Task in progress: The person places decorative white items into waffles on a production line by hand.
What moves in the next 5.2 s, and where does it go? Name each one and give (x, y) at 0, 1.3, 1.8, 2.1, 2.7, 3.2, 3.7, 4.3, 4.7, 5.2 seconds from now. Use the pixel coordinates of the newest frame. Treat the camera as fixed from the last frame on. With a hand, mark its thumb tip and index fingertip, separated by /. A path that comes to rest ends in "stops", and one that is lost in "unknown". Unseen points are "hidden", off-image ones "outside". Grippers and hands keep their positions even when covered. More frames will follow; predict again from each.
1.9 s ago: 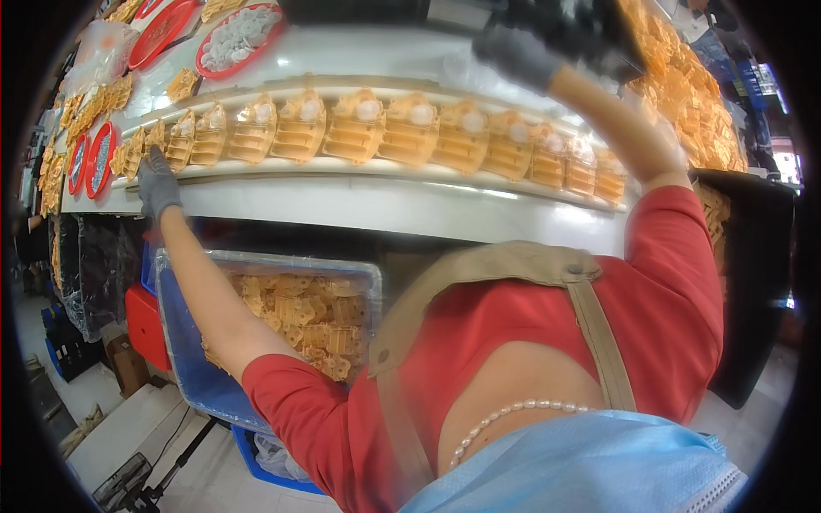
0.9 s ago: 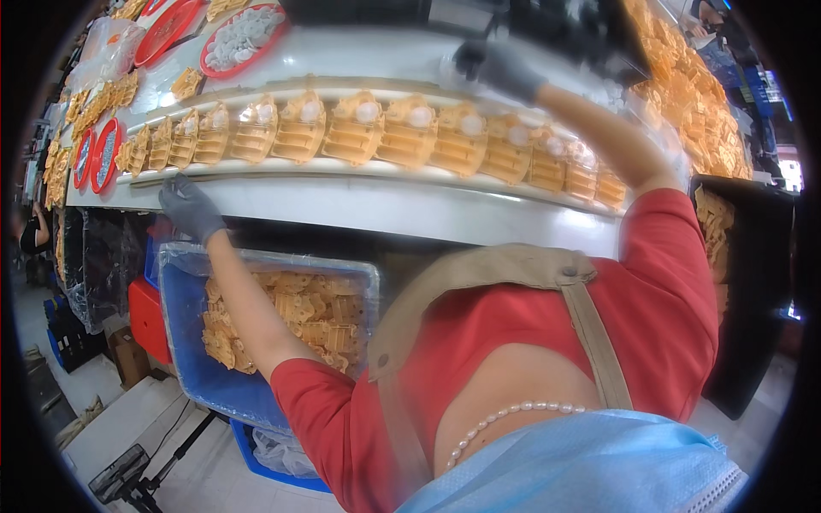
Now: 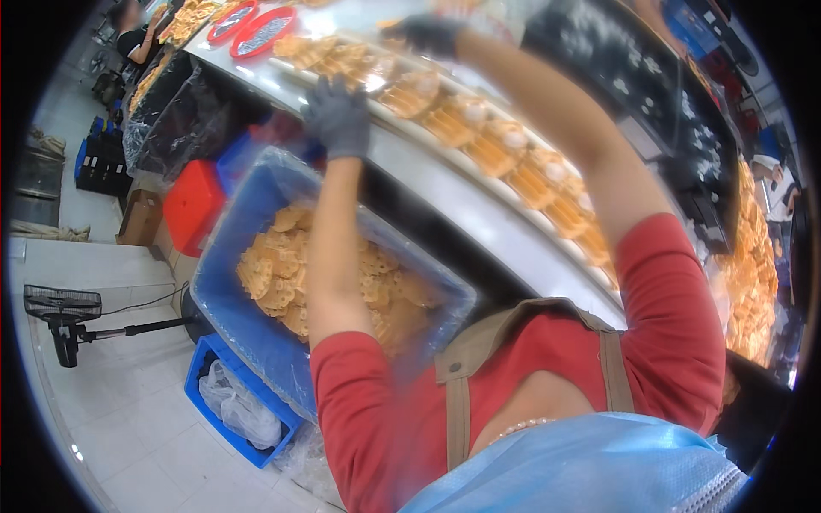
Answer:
left hand: (359, 87)/(335, 76) (377, 82)/(347, 65) (380, 81)/(351, 64) (379, 80)/(351, 64) (376, 78)/(348, 63) (382, 80)/(355, 64) (368, 89)/(350, 73) (329, 64)/(313, 61) (341, 63)/(319, 54) (342, 63)/(317, 53)
right hand: (382, 36)/(382, 39) (353, 30)/(362, 31) (358, 31)/(344, 35) (354, 35)/(349, 39) (345, 34)/(344, 37) (350, 31)/(356, 29) (662, 130)/(659, 139) (689, 252)/(693, 243) (680, 220)/(680, 215) (634, 176)/(634, 176)

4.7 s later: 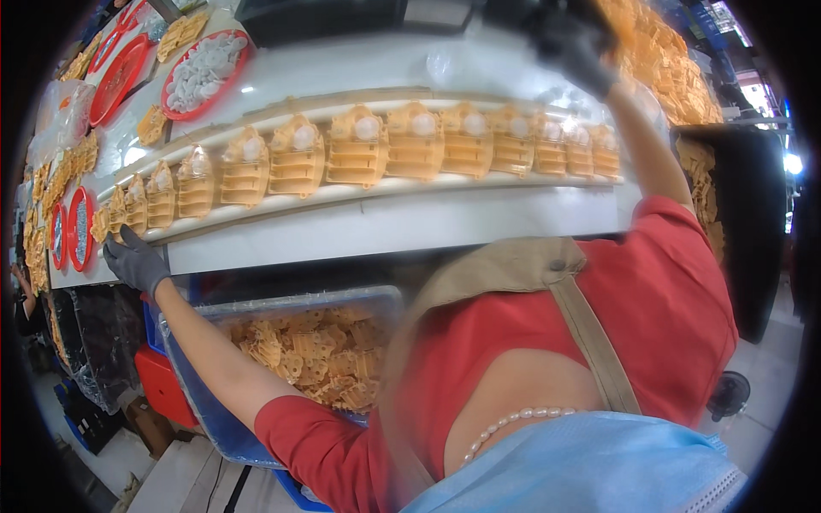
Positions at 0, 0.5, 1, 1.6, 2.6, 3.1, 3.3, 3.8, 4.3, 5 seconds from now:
left hand: (124, 225)/(108, 232) (125, 222)/(108, 230) (124, 221)/(108, 229) (123, 219)/(108, 224) (120, 224)/(107, 227) (127, 214)/(113, 218) (129, 211)/(116, 215) (141, 218)/(120, 210) (114, 225)/(106, 219) (110, 225)/(101, 221)
right hand: (538, 57)/(535, 51) (448, 56)/(449, 54) (447, 67)/(450, 65) (448, 51)/(443, 52) (420, 46)/(419, 39) (441, 59)/(443, 57) (445, 59)/(446, 56) (304, 55)/(300, 56) (110, 170)/(113, 169) (121, 168)/(122, 171)

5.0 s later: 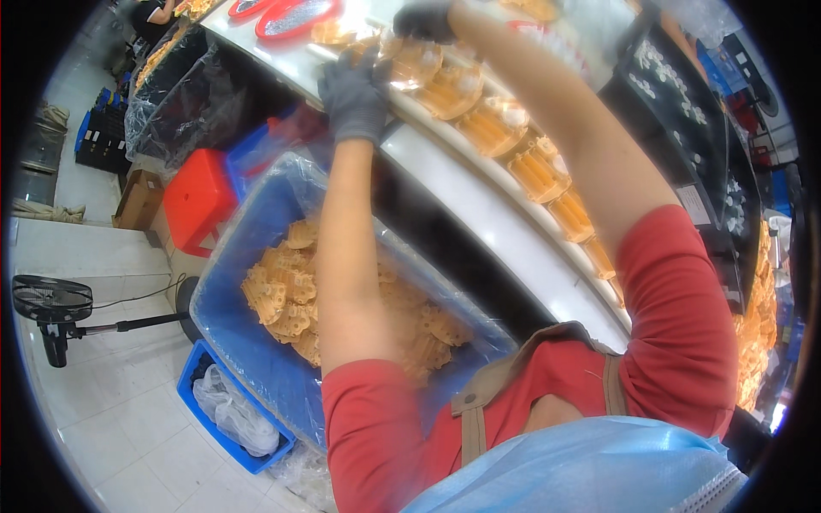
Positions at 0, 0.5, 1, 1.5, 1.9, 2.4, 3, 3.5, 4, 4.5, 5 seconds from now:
left hand: (385, 64)/(368, 50) (385, 77)/(372, 60) (390, 74)/(372, 57) (395, 73)/(377, 55) (396, 71)/(379, 52) (394, 71)/(375, 54) (393, 71)/(373, 53) (387, 79)/(368, 57) (332, 94)/(311, 79) (638, 268)/(634, 237) (670, 364)/(678, 349)
right hand: (398, 39)/(396, 43) (388, 49)/(394, 55) (396, 28)/(399, 36) (393, 23)/(400, 27) (398, 37)/(407, 39) (398, 40)/(394, 37) (407, 40)/(379, 37) (491, 69)/(471, 54) (738, 336)/(739, 323) (703, 392)/(704, 382) (698, 395)/(698, 387)

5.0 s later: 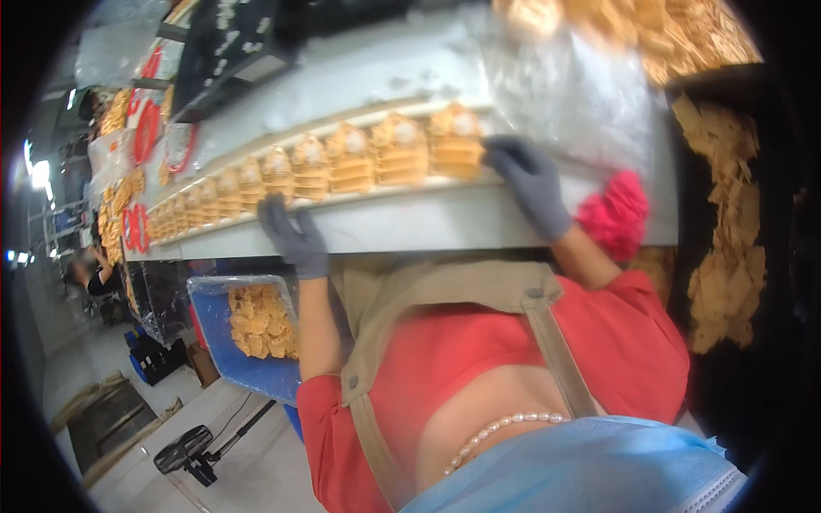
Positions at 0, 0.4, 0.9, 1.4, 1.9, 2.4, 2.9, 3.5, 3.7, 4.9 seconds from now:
handful of small white plastic pieces: hidden hidden hidden hidden hidden hidden hidden outside outside (253, 111)
left hand: (299, 211)/(278, 198) (275, 229)/(257, 215) (239, 240)/(225, 229) (240, 229)/(230, 220) (236, 234)/(229, 224) (228, 240)/(221, 235) (237, 243)/(226, 232) (241, 246)/(230, 237) (245, 228)/(236, 218) (235, 101)/(270, 77)
right hand: (495, 158)/(487, 144) (497, 152)/(490, 137) outside outside (326, 1)/outside (283, 28)/(293, 24) (280, 32)/(292, 27) outside outside (246, 133)/(247, 103)

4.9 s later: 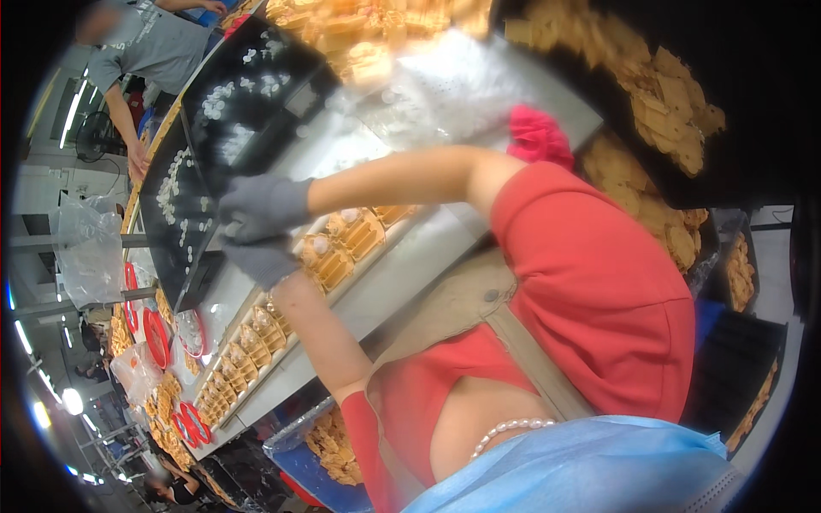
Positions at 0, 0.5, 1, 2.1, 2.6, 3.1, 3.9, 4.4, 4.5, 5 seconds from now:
handful of small white plastic pieces: (233, 228) (246, 230) (268, 239) (281, 236) (273, 264) (297, 273) stops
left hand: (216, 229)/(233, 200) (236, 220)/(253, 185) (252, 239)/(259, 212) (256, 256)/(262, 232) (247, 276)/(252, 253) (267, 279)/(273, 256) stops
right hand: (237, 243)/(226, 223) (236, 232)/(228, 221) (231, 232)/(221, 224) (349, 93)/(332, 105) (307, 156)/(299, 156) (307, 254)/(291, 244) (309, 230)/(299, 222) (309, 243)/(300, 237) (313, 247)/(302, 242) (278, 271)/(264, 249)

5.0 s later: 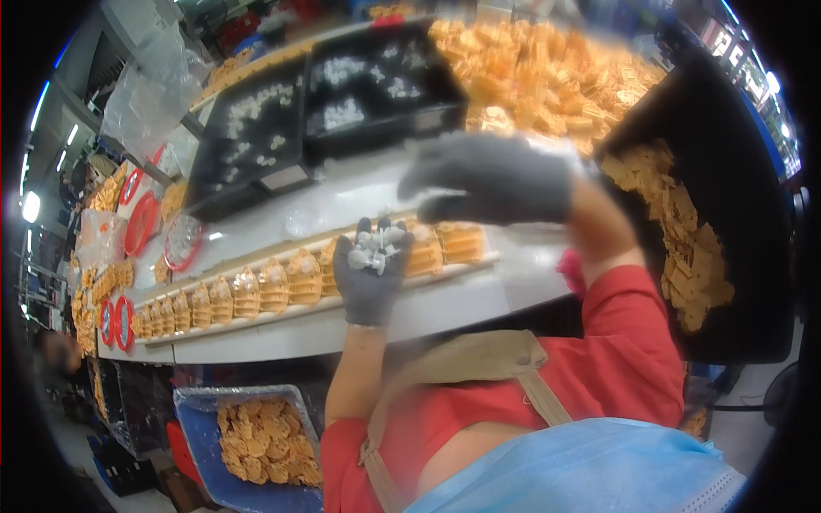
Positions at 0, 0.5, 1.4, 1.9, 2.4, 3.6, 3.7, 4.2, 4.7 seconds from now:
handful of small white plastic pieces: (375, 249) (371, 250) (364, 250) (369, 248) (357, 252) (373, 234) (377, 235) (370, 240) (382, 242)
left hand: (345, 236)/(368, 218) (325, 255)/(348, 238) (331, 244)/(355, 226) (337, 238)/(361, 221) (337, 243)/(355, 224) (343, 224)/(363, 210) (348, 223)/(367, 213) (337, 233)/(359, 217) (354, 229)/(372, 219)
right hand: (427, 220)/(416, 196) (302, 240)/(278, 216) (505, 211)/(494, 197) (512, 188)/(505, 177) (571, 65)/(571, 66) (586, 91)/(588, 85) stops

